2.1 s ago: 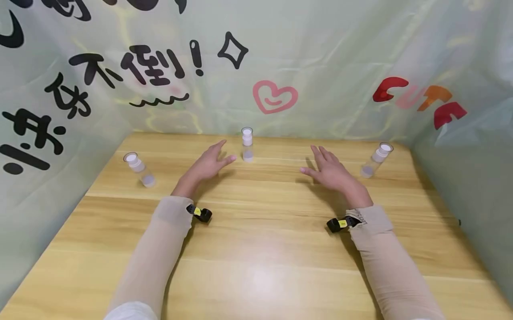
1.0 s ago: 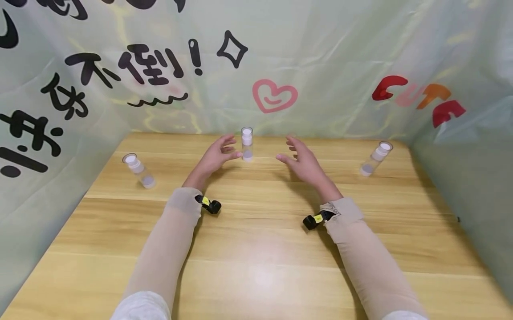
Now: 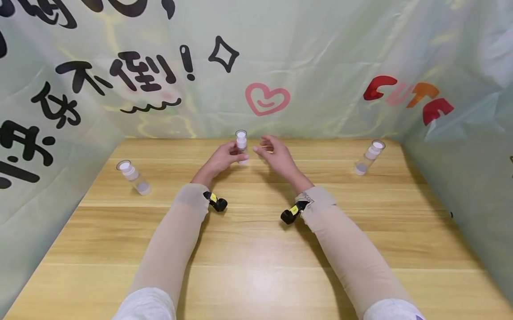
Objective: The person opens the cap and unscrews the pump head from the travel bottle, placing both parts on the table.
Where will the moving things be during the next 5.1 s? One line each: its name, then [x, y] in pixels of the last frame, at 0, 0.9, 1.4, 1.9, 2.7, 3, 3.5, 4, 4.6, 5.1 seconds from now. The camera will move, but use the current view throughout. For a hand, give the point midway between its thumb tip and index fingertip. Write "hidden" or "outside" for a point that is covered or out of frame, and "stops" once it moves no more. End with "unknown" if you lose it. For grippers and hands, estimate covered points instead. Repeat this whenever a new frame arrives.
clear travel bottle body: [242, 156] [242, 158] [241, 161] [242, 166] [243, 180] [243, 184] stops
clear plastic cap: [241, 136] [241, 138] [240, 142] [240, 147] [241, 161] [242, 165] stops
white pump head: [241, 140] [241, 142] [240, 145] [240, 150] [242, 164] [242, 168] stops
left hand: [251, 150] [250, 152] [250, 158] [250, 165] [251, 179] stops
right hand: [261, 141] [248, 144] [243, 151] [245, 157] [247, 172] [246, 178] [240, 168] stops

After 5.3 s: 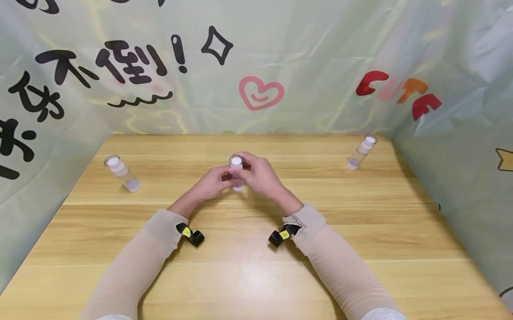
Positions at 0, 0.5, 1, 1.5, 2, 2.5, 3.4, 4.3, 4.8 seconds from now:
clear plastic cap: [236, 161] [238, 156] [243, 149] [245, 147] [255, 149] [264, 155] [270, 167] [268, 177] [267, 179]
right hand: [235, 165] [235, 160] [240, 150] [243, 149] [252, 151] [262, 157] [268, 168] [266, 179] [266, 182]

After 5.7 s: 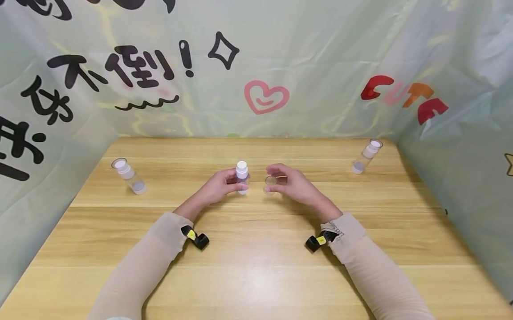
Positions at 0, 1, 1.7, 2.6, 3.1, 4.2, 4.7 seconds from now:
right hand: [270, 179] [248, 164] [241, 166] [240, 171] stops

